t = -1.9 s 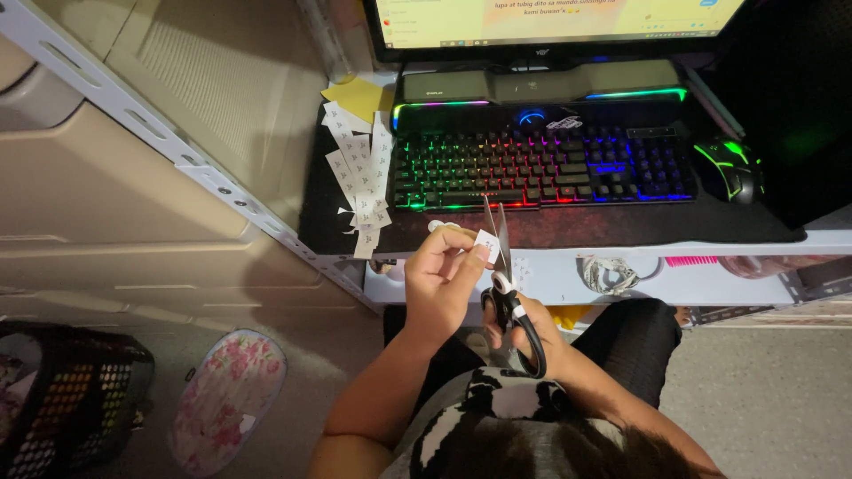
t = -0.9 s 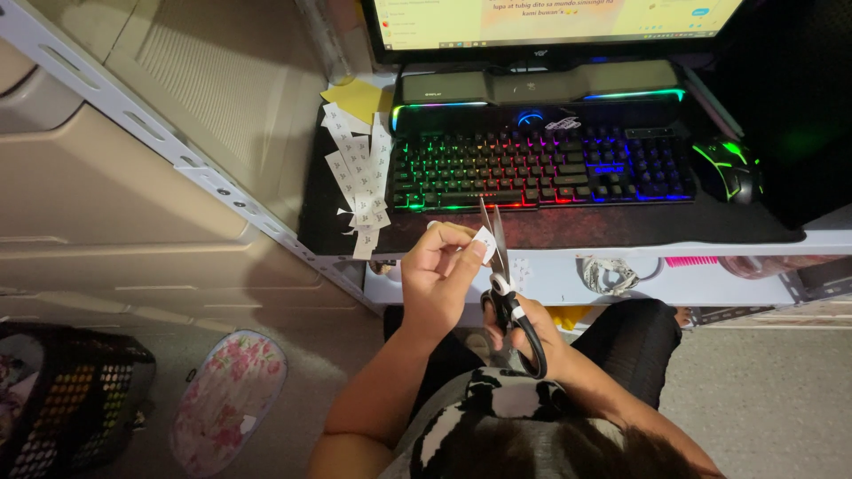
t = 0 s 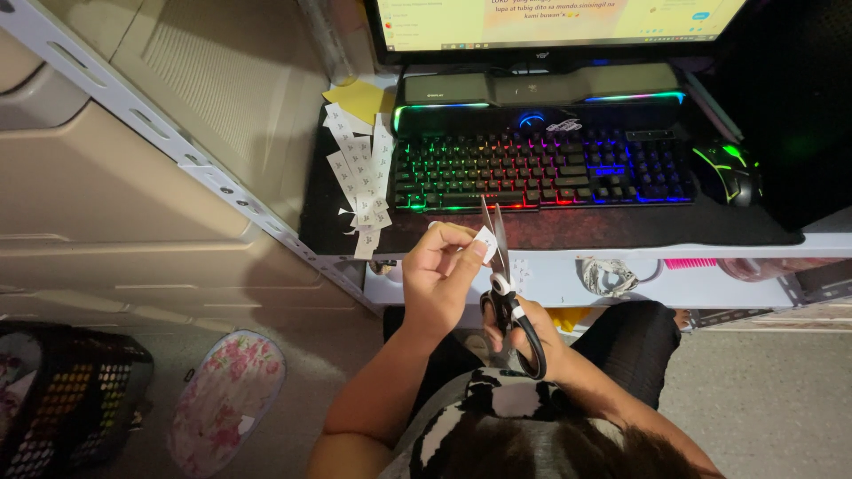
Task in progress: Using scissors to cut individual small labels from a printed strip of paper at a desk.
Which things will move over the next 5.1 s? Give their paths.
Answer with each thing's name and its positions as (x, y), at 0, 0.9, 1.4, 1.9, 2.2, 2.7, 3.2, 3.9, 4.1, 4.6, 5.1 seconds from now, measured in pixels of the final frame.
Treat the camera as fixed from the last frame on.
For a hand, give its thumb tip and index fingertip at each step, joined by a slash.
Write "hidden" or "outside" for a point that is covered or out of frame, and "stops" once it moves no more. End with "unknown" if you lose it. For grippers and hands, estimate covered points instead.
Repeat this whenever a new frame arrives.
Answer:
small white paper label: (485, 243) (484, 243) (483, 243) (483, 243) (482, 242) (480, 240) (477, 240) (473, 238) stops
right hand: (515, 335)/(486, 331) (516, 339)/(489, 334) (515, 338)/(490, 335) (515, 338)/(489, 334) (515, 335)/(491, 334) (517, 336)/(497, 335) (514, 338)/(496, 338) (513, 336)/(498, 338) stops

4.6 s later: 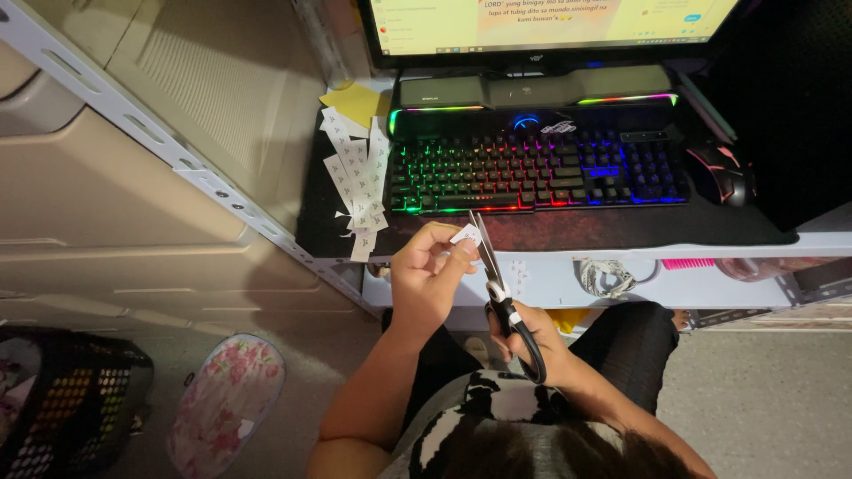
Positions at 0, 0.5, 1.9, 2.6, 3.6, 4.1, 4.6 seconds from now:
left hand: (472, 245)/(472, 246) (465, 242)/(465, 245) (456, 235)/(454, 242) (452, 231)/(450, 240) (459, 237)/(457, 239) (459, 235)/(461, 239) (462, 233)/(464, 236)

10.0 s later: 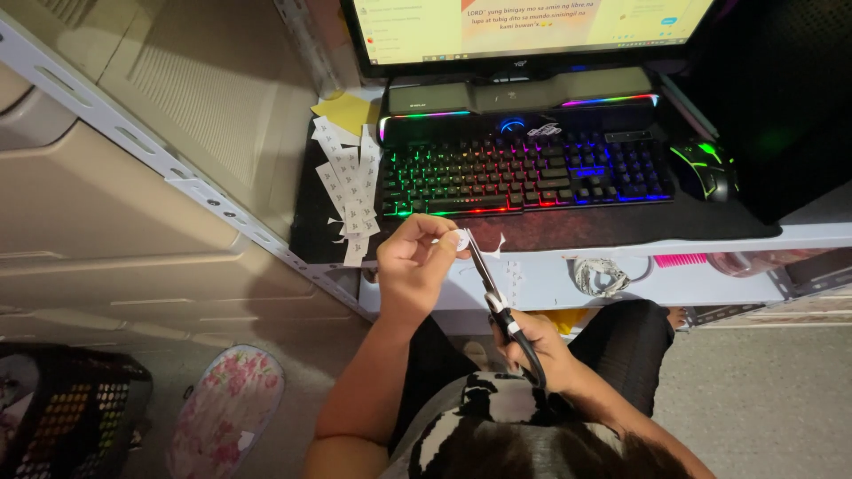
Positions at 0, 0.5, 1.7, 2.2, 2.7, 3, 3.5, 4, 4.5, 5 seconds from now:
black-handled scissors: (495, 305) (519, 280) (534, 228) stops
small white paper label: (458, 239) (439, 229) stops
left hand: (455, 235)/(450, 245) (435, 226)/(432, 232) (440, 218)/(411, 174) stops
right hand: (505, 349)/(505, 354) (519, 317)/(525, 311) (463, 216)/(477, 177) (498, 199)/(498, 184) (443, 224)/(451, 183) (498, 204)/(508, 170) (494, 216)/(503, 191) (478, 212)/(492, 179) (493, 206)/(508, 178) (490, 192)/(492, 185)

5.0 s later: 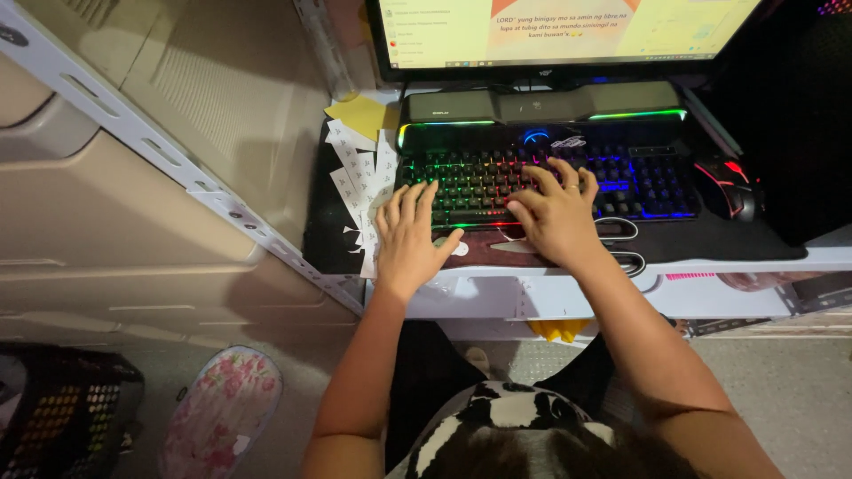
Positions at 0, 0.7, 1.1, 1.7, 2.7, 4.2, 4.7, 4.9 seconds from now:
left hand: (459, 233)/(434, 184) (458, 235)/(437, 193) (457, 236)/(437, 192) (459, 234)/(434, 183) (463, 235)/(442, 178) (467, 234)/(439, 188) (471, 237)/(453, 192) (472, 238)/(452, 193)
right hand: (512, 205)/(514, 198) (486, 220)/(499, 203) (483, 246)/(492, 217) (484, 214)/(502, 177) (540, 208)/(539, 204) (468, 206)/(464, 188) (530, 188)/(559, 156) (530, 189)/(555, 162)

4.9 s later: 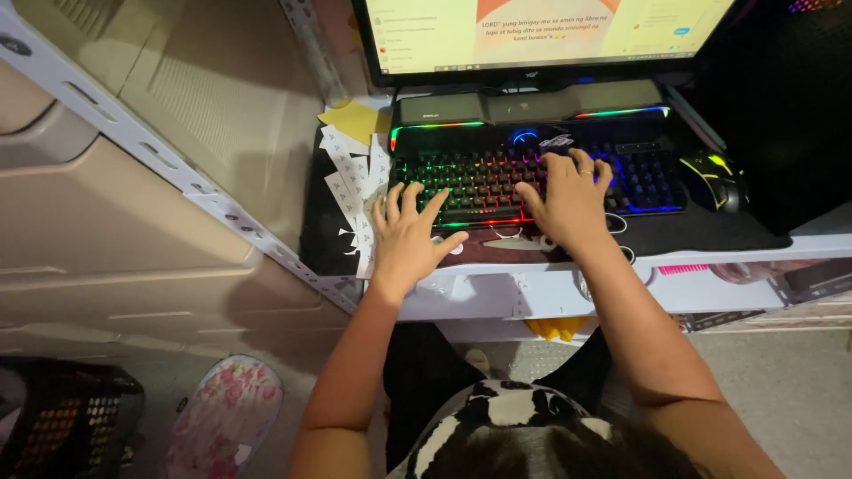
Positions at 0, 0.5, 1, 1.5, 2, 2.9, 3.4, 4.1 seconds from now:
black-handled scissors: (552, 245) (552, 245) (552, 245) (552, 245) (552, 245) (558, 242) (590, 250) (593, 249)
left hand: (465, 237)/(444, 194) (460, 237)/(433, 185) (460, 237)/(431, 184) (459, 235)/(431, 184) (459, 237)/(431, 185) (411, 214)/(397, 182) (366, 238)/(336, 215) (361, 228)/(354, 228)
right hand: (520, 188)/(544, 161) (451, 222)/(463, 173) (508, 200)/(502, 181) (517, 210)/(512, 203) (491, 193)/(486, 188) (576, 262)/(579, 244) (606, 279)/(617, 255) (608, 295)/(609, 236)

